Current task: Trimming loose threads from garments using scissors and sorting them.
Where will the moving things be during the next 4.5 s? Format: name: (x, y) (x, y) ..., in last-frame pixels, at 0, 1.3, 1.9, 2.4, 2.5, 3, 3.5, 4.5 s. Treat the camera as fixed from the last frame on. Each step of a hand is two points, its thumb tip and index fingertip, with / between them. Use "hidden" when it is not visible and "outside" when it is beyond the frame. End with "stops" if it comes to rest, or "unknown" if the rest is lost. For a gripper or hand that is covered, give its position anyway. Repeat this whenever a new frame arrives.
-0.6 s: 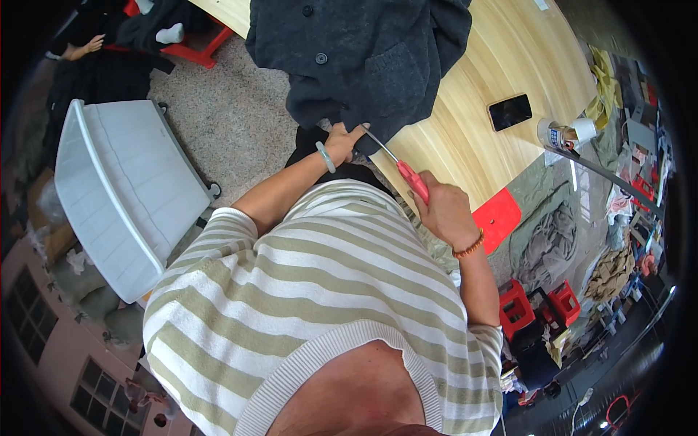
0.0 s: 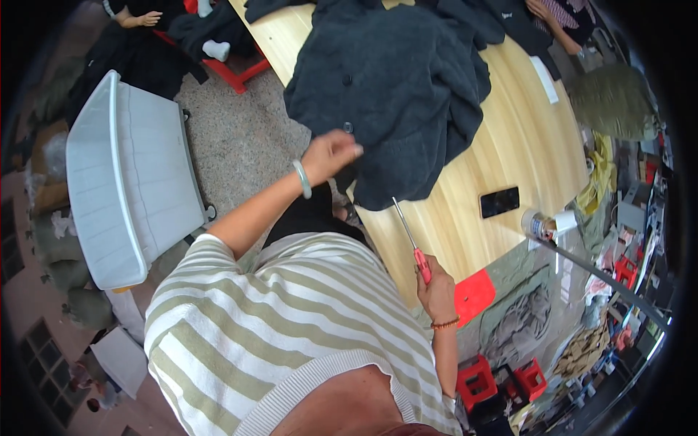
red-handled thread trimming tool: (418, 252) (431, 176) (443, 212) (444, 186) (440, 189) (446, 182) (436, 113) (526, 283)
dark buttoned jacket: (384, 100) outside outside stops
dark jacket with white label: hidden (396, 99) (396, 99) (396, 99) (387, 104) (361, 91) (371, 82) (462, 117)
right hand: (420, 272)/(421, 260) (423, 184)/(428, 192) (432, 220)/(425, 227) (427, 202)/(421, 207) (422, 205)/(418, 210) (425, 200)/(424, 203) (414, 134)/(430, 142) (488, 300)/(501, 256)

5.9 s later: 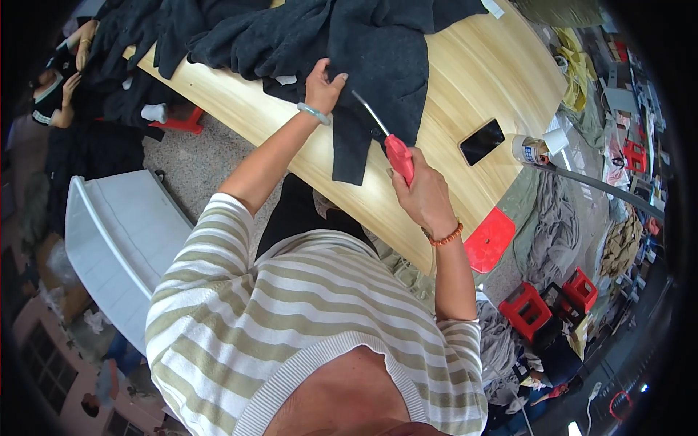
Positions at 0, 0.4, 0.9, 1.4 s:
red-handled thread trimming tool: (392, 142) (419, 146) (413, 162) (399, 172)
dark jacket with white label: (338, 49) (343, 52) (347, 64) (349, 71)
left hand: (344, 76)/(340, 62) (377, 111)/(394, 101) (347, 74)/(320, 45) (356, 100)/(342, 82)
right hand: (396, 170)/(406, 154) (418, 177)/(428, 162) (414, 192)/(423, 176) (407, 201)/(415, 184)

